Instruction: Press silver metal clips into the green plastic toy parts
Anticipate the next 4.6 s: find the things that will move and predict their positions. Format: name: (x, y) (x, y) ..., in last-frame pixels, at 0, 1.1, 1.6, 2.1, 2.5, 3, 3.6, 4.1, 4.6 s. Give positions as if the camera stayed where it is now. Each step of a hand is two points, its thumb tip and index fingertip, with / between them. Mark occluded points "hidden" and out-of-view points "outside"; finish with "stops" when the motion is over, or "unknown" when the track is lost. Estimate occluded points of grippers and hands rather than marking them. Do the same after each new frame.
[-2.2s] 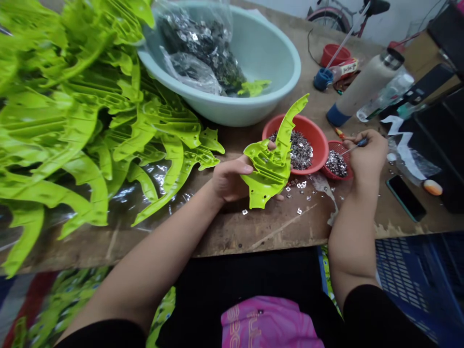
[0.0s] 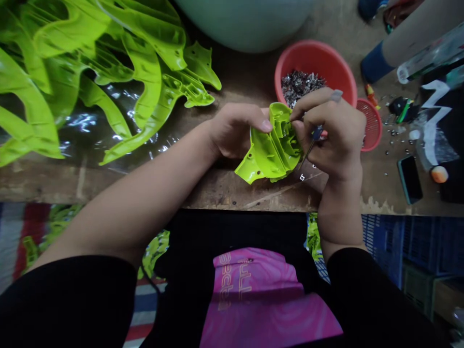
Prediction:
green plastic toy part: (276, 147) (284, 143) (291, 93) (295, 93) (299, 95) (290, 102) (299, 91) hidden hidden
small blue-handled screwdriver: (312, 143) hidden (300, 95) (298, 106) (295, 110) (309, 93) (414, 84) hidden hidden
left hand: (268, 124)/(304, 120) (271, 139)/(298, 123) (281, 104)/(284, 70) (292, 91)/(285, 80) (294, 91)/(284, 81) (290, 100)/(275, 84) (286, 88)/(282, 80) (163, 135)/(165, 112) (102, 150)/(95, 168)
right hand: (297, 125)/(299, 135) (390, 80)/(332, 93) (303, 106)/(299, 97) (295, 105)/(299, 109) (290, 111)/(323, 87) (321, 85)/(313, 81) (442, 42)/(379, 66) unknown

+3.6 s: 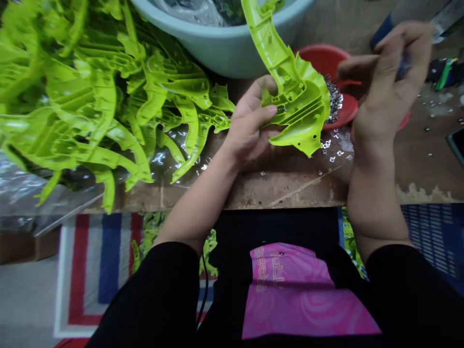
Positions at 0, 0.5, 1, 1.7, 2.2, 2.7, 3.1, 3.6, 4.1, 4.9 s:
green plastic toy part: hidden hidden hidden (287, 79) (261, 89) (272, 92) (275, 94) (277, 95) (290, 101) (289, 100)
small blue-handled screwdriver: (401, 70) hidden hidden (392, 71) (336, 98) (343, 94) (322, 103) (328, 104) (334, 105) (395, 99)
small silver metal clip: hidden hidden hidden hidden hidden (294, 92) (292, 94) (289, 96) (293, 112) hidden
left hand: (286, 102)/(283, 95) (204, 158)/(204, 142) (178, 174)/(175, 185) (311, 146)/(285, 56) (250, 96)/(266, 35) (265, 92)/(271, 49) (280, 104)/(282, 66) (282, 115)/(282, 71) (294, 134)/(297, 90) (288, 118)/(296, 76)

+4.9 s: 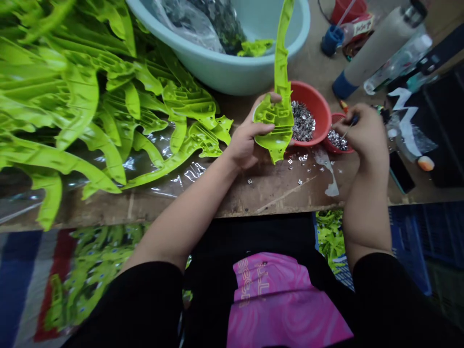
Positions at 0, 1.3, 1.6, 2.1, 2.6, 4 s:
green plastic toy part: (277, 116) (280, 115) (279, 137) (278, 142) stops
small blue-handled screwdriver: (351, 124) (309, 149) (314, 137) (311, 134) (312, 135) (307, 142)
left hand: (277, 130)/(282, 98) (283, 129)/(288, 108) (282, 140)/(297, 121) (269, 148)/(293, 131) (269, 149)/(297, 129) (273, 148)/(300, 134)
right hand: (331, 126)/(345, 122) (279, 138)/(304, 143) (288, 121)/(305, 138) (293, 120)/(294, 127) (287, 121)/(301, 130) (287, 123)/(298, 130)

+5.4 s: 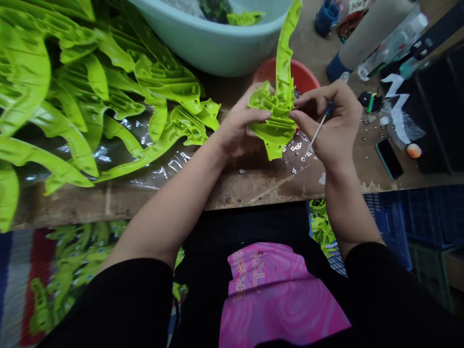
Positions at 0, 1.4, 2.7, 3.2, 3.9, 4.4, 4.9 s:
green plastic toy part: (277, 113) (277, 102) (275, 104) (273, 100) (276, 104) (272, 103) (272, 109)
small blue-handled screwdriver: (323, 121) (315, 125) (318, 91) (283, 109) (283, 117) (302, 111) (325, 103)
left hand: (271, 117)/(272, 93) (289, 127)/(275, 96) (269, 113)/(268, 92) (269, 99)/(261, 91) (270, 109)/(264, 95) (267, 109)/(260, 93) (272, 110)/(256, 100)
right hand: (286, 112)/(316, 116) (292, 106)/(309, 116) (311, 92)/(306, 94) (277, 107)/(286, 103) (277, 116)/(292, 100) (270, 115)/(287, 96) (348, 67)/(302, 103)

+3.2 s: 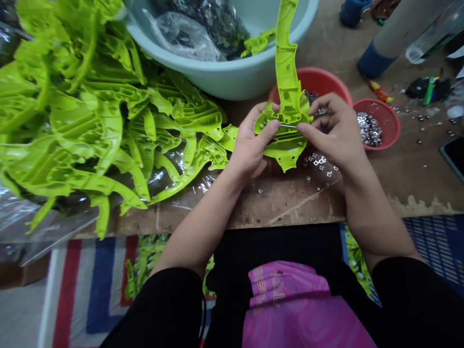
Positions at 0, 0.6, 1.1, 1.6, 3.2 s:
small blue-handled screwdriver: (301, 126) (301, 134) (322, 128) (351, 118) (340, 93)
left hand: (281, 123)/(275, 112) (283, 133)/(278, 116) (281, 132)/(274, 113) (287, 131)/(272, 119) (265, 118)/(269, 112)
right hand: (293, 126)/(304, 118) (293, 136)/(312, 113) (286, 134)/(306, 110) (381, 74)/(322, 118) (326, 105)/(312, 105)

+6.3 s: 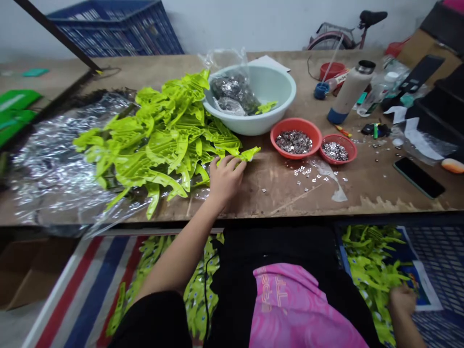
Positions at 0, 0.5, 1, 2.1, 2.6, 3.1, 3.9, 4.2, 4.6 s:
green plastic toy part: (233, 159) (287, 187) (274, 123) (267, 133) (268, 133) (267, 135) (269, 134) (269, 134) (268, 131)
small blue-handled screwdriver: (322, 169) (319, 191) hidden (291, 139) (286, 144) (296, 138) (297, 141) (291, 143) (293, 143)
left hand: (241, 168)/(246, 168) (285, 174)/(281, 154) (264, 131)/(256, 118) (272, 137)/(263, 129) (272, 138)/(265, 130) (275, 143)/(264, 135) (280, 148)/(272, 141) (279, 149)/(271, 140) (264, 137)/(259, 124)

